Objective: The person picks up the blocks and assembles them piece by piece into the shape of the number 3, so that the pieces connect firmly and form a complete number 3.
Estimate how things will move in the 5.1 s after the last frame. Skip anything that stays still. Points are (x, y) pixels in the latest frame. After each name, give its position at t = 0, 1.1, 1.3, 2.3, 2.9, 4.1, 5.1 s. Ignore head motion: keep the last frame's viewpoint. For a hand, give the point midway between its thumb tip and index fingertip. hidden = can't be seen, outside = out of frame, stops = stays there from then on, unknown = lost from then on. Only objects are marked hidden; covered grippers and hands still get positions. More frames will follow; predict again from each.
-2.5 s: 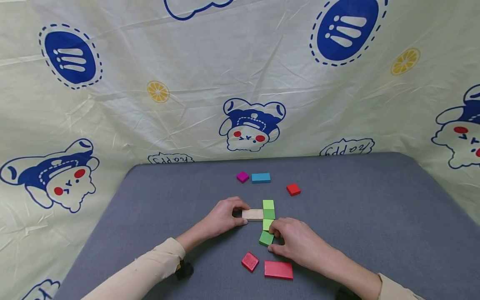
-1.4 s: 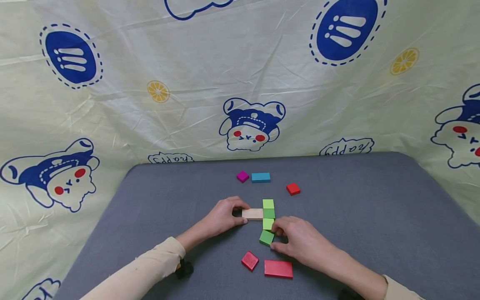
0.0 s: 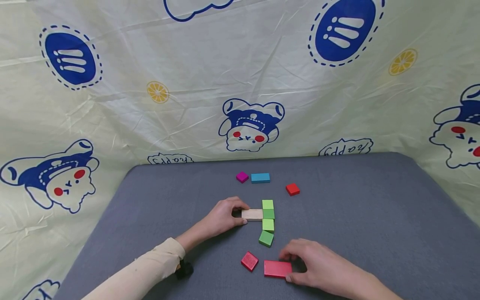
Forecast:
long red rectangular block: (277, 269) (275, 261) (270, 256) (250, 244) (245, 243) (248, 249) (250, 248)
right hand: (289, 268) (287, 261) (281, 256) (264, 244) (257, 243) (261, 248) (263, 247)

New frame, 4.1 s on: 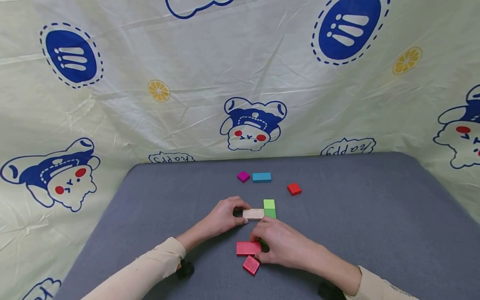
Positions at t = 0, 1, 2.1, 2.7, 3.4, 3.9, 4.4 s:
right hand: (262, 248) (264, 247) (277, 219) stops

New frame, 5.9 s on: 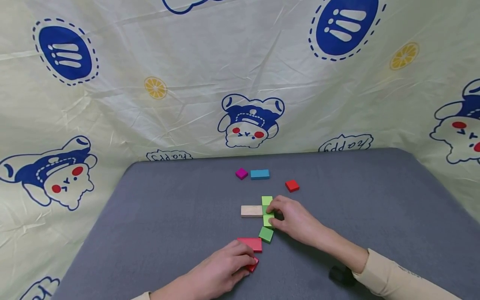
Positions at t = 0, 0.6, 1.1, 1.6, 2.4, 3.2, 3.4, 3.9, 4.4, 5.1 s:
small red square block: (252, 264) (244, 273) (224, 258) (214, 241) (226, 238) stops
left hand: (261, 268) (258, 274) (237, 258) (227, 241) (240, 238) (244, 236) (244, 236) (241, 226) (235, 209) (251, 206)

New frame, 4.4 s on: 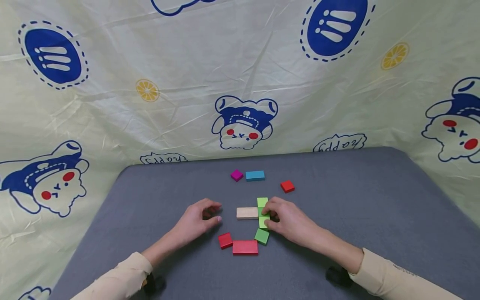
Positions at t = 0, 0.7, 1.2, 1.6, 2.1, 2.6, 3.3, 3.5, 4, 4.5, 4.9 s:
small red square block: (287, 186) (287, 186) (287, 186) (287, 186) (287, 186) (287, 186) (286, 186) (286, 186) (278, 187) (269, 189) (265, 191)
left hand: (230, 211) (246, 208) (250, 210) stops
right hand: (272, 219) (272, 219) (271, 219) (271, 217) (284, 202) (292, 188) (296, 185) (295, 185) (288, 185) (277, 187) (273, 190)

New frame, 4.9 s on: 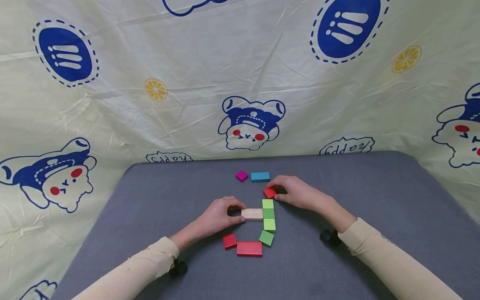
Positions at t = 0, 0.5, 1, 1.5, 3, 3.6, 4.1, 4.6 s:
blue rectangular block: (260, 177) (260, 177) (260, 177) (260, 177) (260, 176) (258, 179) (255, 183) (253, 185)
right hand: (278, 192) (277, 193) (276, 193) (278, 188) (270, 174) (268, 178) (265, 182) (262, 184)

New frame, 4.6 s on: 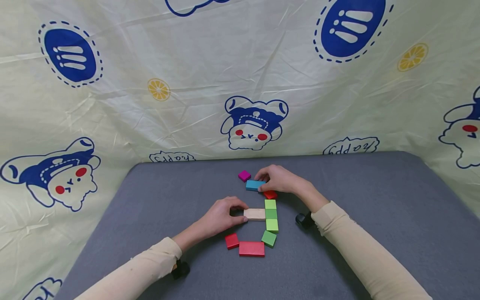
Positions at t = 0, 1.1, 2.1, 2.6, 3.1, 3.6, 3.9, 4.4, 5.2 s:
right hand: (265, 185) (266, 184) (268, 182) (275, 198) (278, 212) stops

